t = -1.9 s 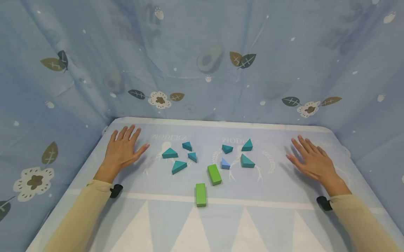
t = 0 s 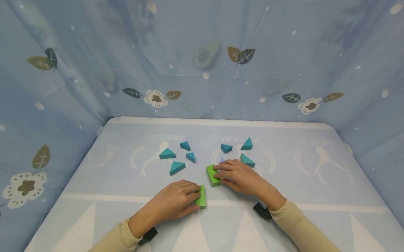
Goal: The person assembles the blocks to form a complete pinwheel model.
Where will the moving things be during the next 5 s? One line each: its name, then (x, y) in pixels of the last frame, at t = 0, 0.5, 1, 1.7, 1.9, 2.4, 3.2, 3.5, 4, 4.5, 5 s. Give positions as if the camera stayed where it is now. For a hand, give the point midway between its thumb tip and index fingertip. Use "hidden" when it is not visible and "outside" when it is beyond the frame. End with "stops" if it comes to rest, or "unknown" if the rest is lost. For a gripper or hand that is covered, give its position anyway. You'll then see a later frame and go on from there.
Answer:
small light blue triangular block: (222, 160) (222, 160) (222, 160) (222, 160) (222, 160) (222, 160) (224, 164) (223, 163) (220, 163) (212, 161) (204, 164)
right hand: (216, 180) (215, 180) (212, 182) (211, 184) (211, 184) (211, 185) (223, 172) (222, 172) (220, 171) (211, 169) (205, 173)

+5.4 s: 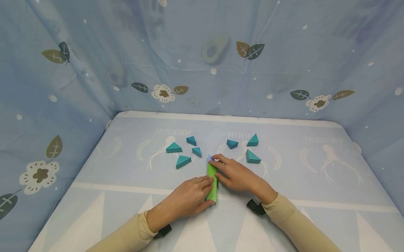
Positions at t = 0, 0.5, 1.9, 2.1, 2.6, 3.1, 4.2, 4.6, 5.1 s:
large teal triangular block: (252, 157) (252, 157) (244, 155) (240, 155) (226, 157) (217, 157) stops
right hand: (210, 169) (210, 169) (244, 163) (241, 163) (229, 165) (220, 165) (218, 166) (223, 158) (228, 150)

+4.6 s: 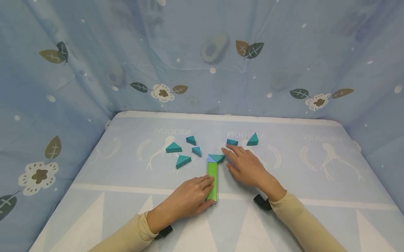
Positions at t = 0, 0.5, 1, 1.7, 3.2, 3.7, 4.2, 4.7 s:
small teal triangular block: (232, 143) (229, 143) (220, 147) (214, 151) stops
right hand: (222, 157) (228, 149) (222, 152) (215, 157) (214, 159) (211, 162) (245, 141) (253, 143)

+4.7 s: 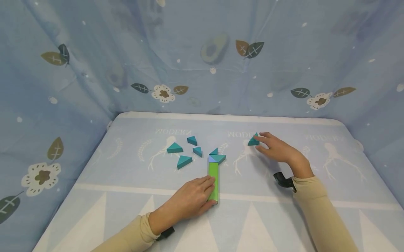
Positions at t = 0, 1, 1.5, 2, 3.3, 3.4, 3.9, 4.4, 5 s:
large teal triangular block: (254, 140) (239, 138) (228, 136) (221, 136) (213, 143) (213, 144) stops
right hand: (254, 142) (238, 145) (227, 142) (221, 142) (213, 148) (213, 148) (211, 149) (210, 152) (210, 153)

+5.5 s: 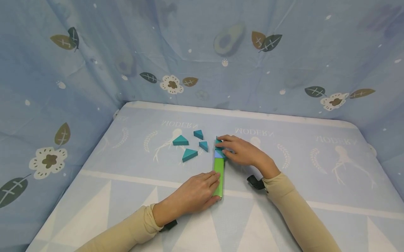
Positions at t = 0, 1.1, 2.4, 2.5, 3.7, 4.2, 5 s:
small teal triangular block: (203, 146) (206, 147) (209, 146) (209, 146) (212, 144) stops
left hand: (219, 189) (202, 145) (205, 145) (204, 145) (207, 151) (208, 152) (193, 134)
right hand: (218, 149) (215, 183) stops

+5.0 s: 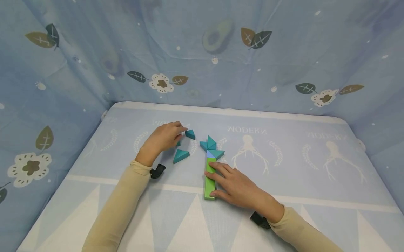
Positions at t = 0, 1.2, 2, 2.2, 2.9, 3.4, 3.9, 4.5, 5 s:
large teal triangular block: (177, 143) (176, 142) (186, 144) (186, 144) (195, 146) (199, 147) stops
large teal triangular block: (181, 155) (181, 155) (181, 155) (181, 155) (181, 155) (181, 155) (181, 155) (181, 156) (174, 165)
left hand: (184, 134) (172, 141) (181, 143) (182, 143) (191, 145) (194, 147) (196, 148) (186, 151) (176, 157)

